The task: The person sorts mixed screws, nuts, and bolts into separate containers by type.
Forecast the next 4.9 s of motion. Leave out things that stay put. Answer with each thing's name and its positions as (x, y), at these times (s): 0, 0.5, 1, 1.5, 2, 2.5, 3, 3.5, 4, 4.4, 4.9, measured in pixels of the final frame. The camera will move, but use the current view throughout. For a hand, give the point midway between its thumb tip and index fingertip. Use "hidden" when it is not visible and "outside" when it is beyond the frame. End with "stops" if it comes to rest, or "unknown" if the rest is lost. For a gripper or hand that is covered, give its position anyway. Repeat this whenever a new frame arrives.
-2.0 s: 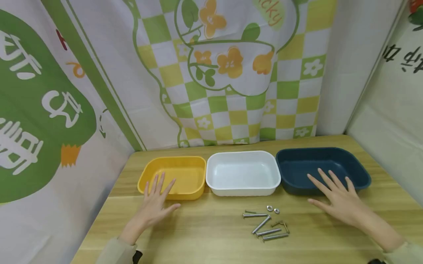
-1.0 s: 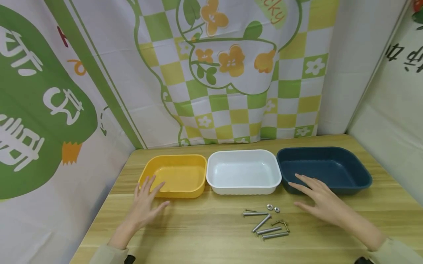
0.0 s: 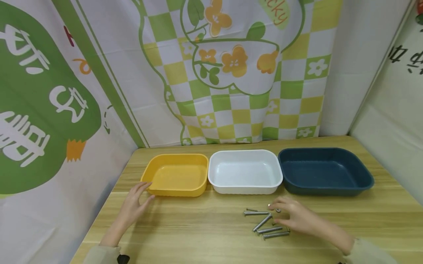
long silver bolt: (270, 230) (270, 230) (270, 230) (267, 231) (266, 230) (260, 221) (248, 210) (235, 200) (219, 192) (208, 187) (200, 182)
right hand: (272, 214) (269, 223) (271, 227) (270, 228) (269, 227) (263, 218) (252, 208) (241, 198) (223, 190) (215, 185) (206, 180)

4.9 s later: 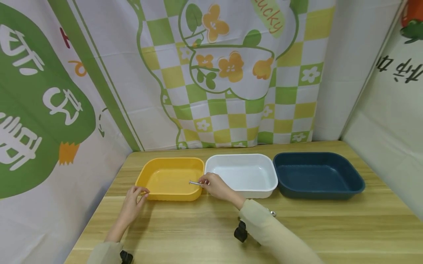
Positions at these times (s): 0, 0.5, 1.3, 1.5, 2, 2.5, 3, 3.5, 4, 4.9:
long silver bolt: (198, 184) (192, 180) (186, 181) (189, 172) stops
right hand: (202, 184) (198, 180) (192, 181) (192, 180) (200, 180) (212, 187) (228, 193) (242, 203) (257, 214) (267, 231)

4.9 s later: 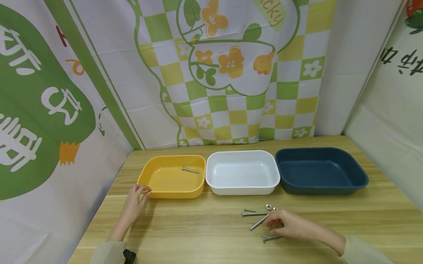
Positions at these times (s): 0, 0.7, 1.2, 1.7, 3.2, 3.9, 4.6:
long silver bolt: (273, 237) (272, 237) (271, 237) (269, 236) (250, 219) (230, 206) (214, 198)
right hand: (269, 228) (271, 234) (272, 234) (270, 235) (250, 218) (232, 206) (215, 198)

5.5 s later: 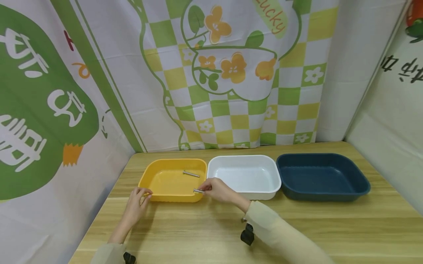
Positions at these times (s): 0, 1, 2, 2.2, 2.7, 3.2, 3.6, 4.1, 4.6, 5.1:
long silver bolt: (201, 192) (194, 185) (189, 183) (189, 183) (191, 192) (191, 192) (191, 192) (191, 192) hidden hidden
right hand: (204, 191) (197, 185) (192, 183) (192, 182) (197, 181) (208, 185) (216, 191) (228, 198) (240, 206) (251, 213)

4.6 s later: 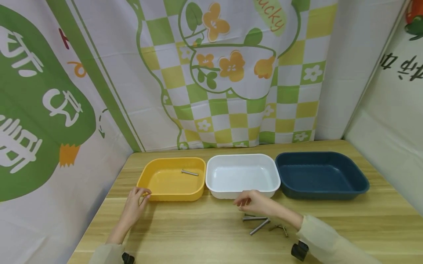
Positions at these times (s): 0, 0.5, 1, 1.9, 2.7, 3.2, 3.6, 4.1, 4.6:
long silver bolt: (260, 227) (260, 227) (260, 227) (260, 226) (260, 227) (260, 228) (259, 227) (257, 224) (253, 220)
right hand: (239, 206) (250, 213) (258, 218) (262, 222) (262, 224) (262, 226) (262, 226) (260, 222) (257, 218)

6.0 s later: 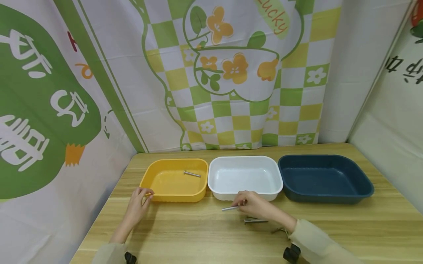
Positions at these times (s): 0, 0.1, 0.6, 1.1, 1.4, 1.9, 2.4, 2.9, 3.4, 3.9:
long silver bolt: (233, 208) (231, 207) (219, 201) (209, 195) (206, 193) (200, 190) (196, 186) (193, 185) (190, 184) (190, 193)
right hand: (237, 207) (235, 205) (224, 199) (215, 194) (211, 192) (206, 189) (202, 186) (199, 184) (196, 184) (199, 182)

